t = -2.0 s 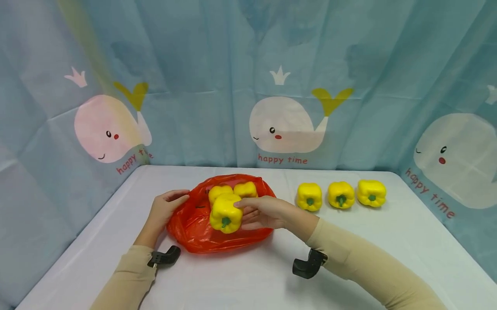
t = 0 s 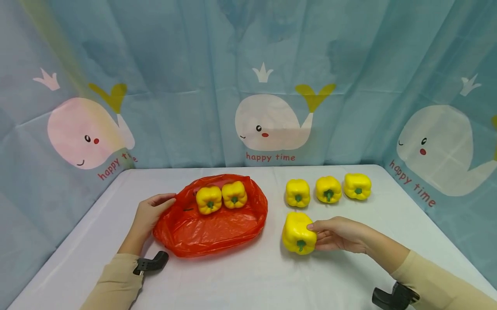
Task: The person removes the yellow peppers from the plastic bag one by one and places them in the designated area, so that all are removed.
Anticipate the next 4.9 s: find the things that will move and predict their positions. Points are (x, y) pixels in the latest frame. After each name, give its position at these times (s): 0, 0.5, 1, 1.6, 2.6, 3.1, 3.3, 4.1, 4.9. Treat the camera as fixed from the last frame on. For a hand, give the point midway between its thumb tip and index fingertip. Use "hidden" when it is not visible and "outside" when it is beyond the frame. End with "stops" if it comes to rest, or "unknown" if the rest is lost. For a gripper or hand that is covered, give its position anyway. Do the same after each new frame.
right hand: (304, 232) (311, 228) (310, 226) (310, 225) (260, 191) (237, 184) (232, 184) (226, 189) (224, 193)

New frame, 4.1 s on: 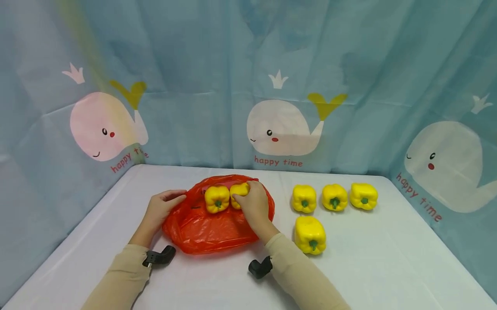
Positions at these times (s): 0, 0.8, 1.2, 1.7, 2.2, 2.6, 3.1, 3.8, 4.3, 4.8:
yellow bell pepper: (241, 195) (240, 196) (240, 195) (249, 196) (271, 199) (293, 201) (321, 204) (348, 217) (350, 223) (351, 228)
right hand: (234, 190) (232, 193) (233, 194) (244, 193) (268, 197) (290, 203) (320, 207) (348, 218) (351, 223) (351, 228)

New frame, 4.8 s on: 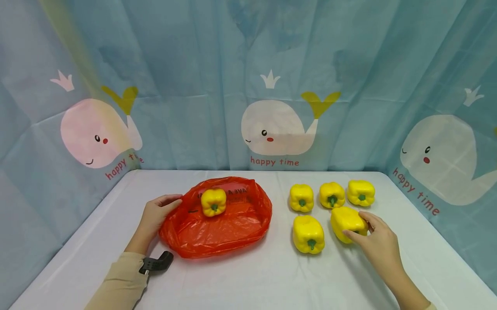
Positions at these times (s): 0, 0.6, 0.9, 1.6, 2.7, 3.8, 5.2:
right hand: (349, 226) (349, 228) (349, 228) (349, 226) (236, 205) (208, 194) (216, 199)

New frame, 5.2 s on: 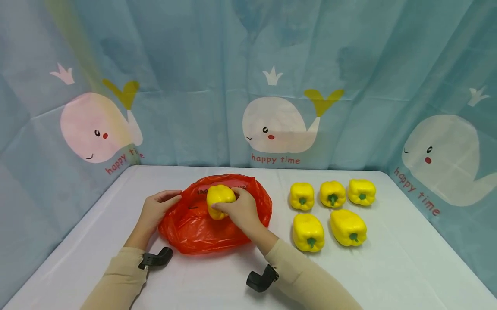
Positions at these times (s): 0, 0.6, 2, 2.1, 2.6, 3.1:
yellow bell pepper: (221, 201) (247, 197) (338, 201) (342, 202) (368, 207) (382, 215)
right hand: (216, 196) (245, 191) (342, 195) (347, 197) (373, 202) (389, 209)

